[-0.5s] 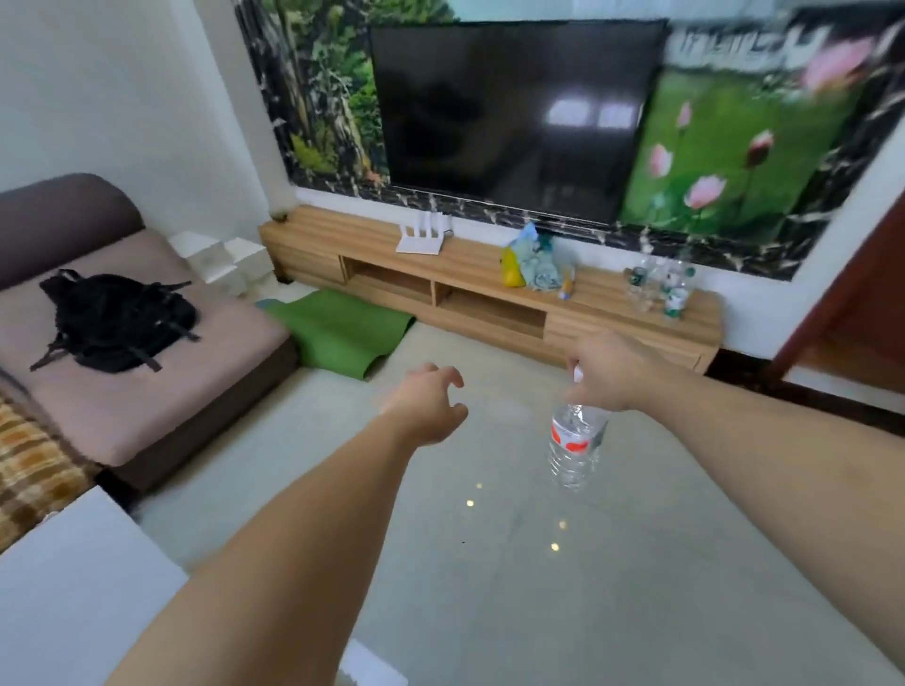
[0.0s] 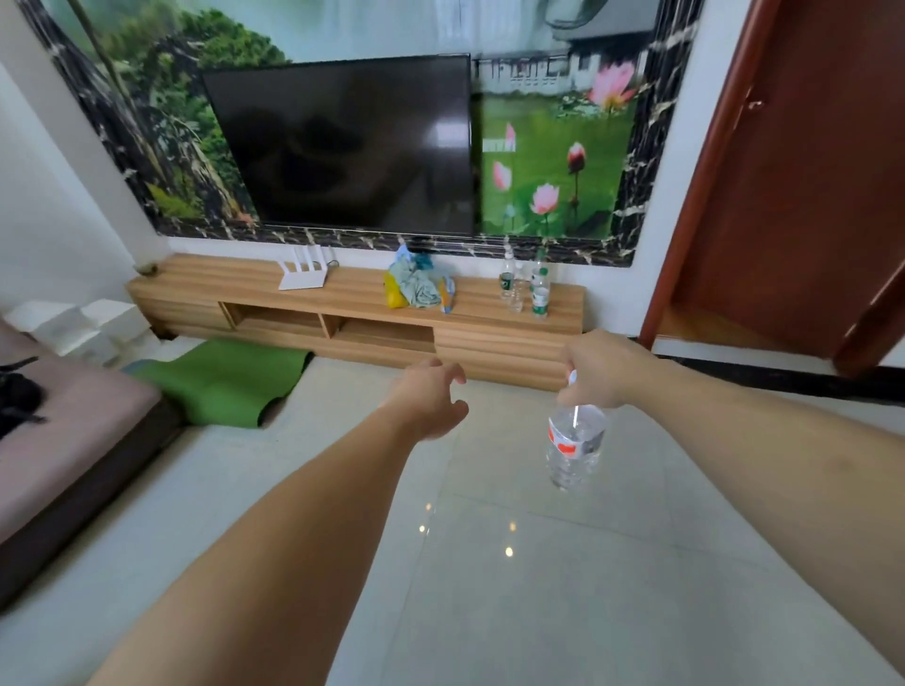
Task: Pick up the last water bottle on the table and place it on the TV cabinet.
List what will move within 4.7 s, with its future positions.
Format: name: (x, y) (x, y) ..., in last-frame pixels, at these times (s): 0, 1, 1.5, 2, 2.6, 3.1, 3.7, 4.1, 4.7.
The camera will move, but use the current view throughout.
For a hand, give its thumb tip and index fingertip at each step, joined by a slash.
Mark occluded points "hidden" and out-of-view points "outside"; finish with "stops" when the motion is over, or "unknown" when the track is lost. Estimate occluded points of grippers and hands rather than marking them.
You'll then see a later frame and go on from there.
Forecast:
clear water bottle with red and white label: (574, 440) (615, 305) (618, 274) (632, 237) (597, 222) (579, 227) (568, 243) (565, 259) (564, 267)
left hand: (462, 400)/(463, 377) (544, 295)/(543, 286) (560, 258)/(559, 253) (582, 227)/(578, 223) (556, 223)/(553, 222) (547, 220)/(544, 219) (547, 231)/(543, 232) (546, 245)/(541, 248) (549, 257)/(545, 260)
right hand: (564, 398)/(577, 384) (623, 284)/(623, 281) (616, 250)/(623, 250) (629, 220)/(628, 222) (602, 214)/(599, 214) (582, 217)/(577, 219) (569, 238)/(566, 239) (568, 255)/(565, 258) (568, 265)/(564, 266)

